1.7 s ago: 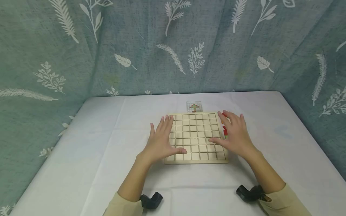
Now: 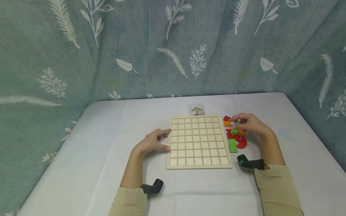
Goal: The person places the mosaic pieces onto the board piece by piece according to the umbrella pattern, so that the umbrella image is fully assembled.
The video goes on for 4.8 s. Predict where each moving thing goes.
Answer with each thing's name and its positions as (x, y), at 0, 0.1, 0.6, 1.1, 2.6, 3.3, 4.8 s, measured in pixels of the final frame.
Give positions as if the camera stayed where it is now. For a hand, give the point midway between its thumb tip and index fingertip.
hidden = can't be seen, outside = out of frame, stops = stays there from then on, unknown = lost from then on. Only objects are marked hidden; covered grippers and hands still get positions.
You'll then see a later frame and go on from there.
red triangle tile: (229, 131) (229, 131) (229, 131) (226, 130) (226, 129) (221, 122) (198, 119)
right hand: (223, 124) (223, 126) (222, 131) (219, 131) (218, 128) (213, 122) (191, 120)

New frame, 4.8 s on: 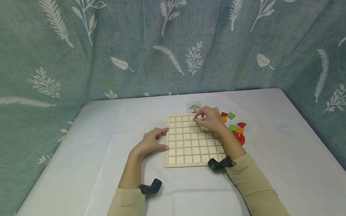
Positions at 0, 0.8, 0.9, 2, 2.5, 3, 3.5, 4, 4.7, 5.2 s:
red triangle tile: (196, 117) (193, 123) stops
red quarter-circle tile: (224, 114) (224, 114) (224, 114) hidden hidden (223, 113) (222, 113) (222, 113) (207, 118) (199, 126)
right hand: (189, 118) (186, 124) (186, 124) (202, 114) (216, 111) (215, 114) (215, 113) (213, 113) (199, 119) (191, 127)

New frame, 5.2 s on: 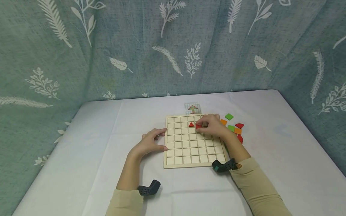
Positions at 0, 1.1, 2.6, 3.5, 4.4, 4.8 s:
red quarter-circle tile: (240, 125) (240, 125) (240, 125) (240, 125) (240, 122) (237, 117)
right hand: (189, 127) (190, 129) (214, 123) (233, 123) (234, 123) (230, 119)

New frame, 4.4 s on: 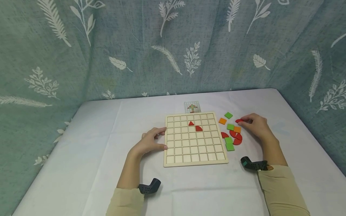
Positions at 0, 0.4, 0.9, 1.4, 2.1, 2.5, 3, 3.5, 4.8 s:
red quarter-circle tile: (239, 121) (236, 116) (231, 113) (221, 110) (196, 112) (187, 118) (184, 127) stops
right hand: (233, 122) (229, 118) (226, 114) (215, 111) (191, 114) (182, 119) (178, 128) (177, 129) (190, 125)

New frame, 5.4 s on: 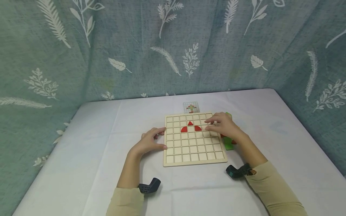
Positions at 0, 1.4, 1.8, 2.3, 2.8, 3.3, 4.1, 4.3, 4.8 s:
red quarter-circle tile: (222, 135) (222, 132) (222, 131) (218, 128) (210, 130) (208, 131) stops
right hand: (199, 126) (214, 132) (214, 131) (211, 129) (201, 131) (200, 132) (197, 134) stops

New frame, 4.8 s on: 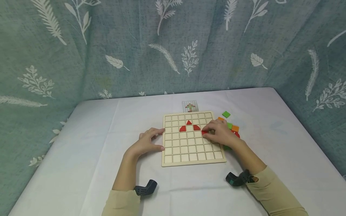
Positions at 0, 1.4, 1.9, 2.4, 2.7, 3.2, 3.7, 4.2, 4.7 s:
red quarter-circle tile: hidden (230, 132) (227, 131) (227, 131) (225, 129) (217, 126) (206, 127) (198, 127) (187, 130)
right hand: (197, 133) (221, 131) (218, 131) (221, 130) (220, 129) (214, 127) (202, 127) (194, 127) (182, 129)

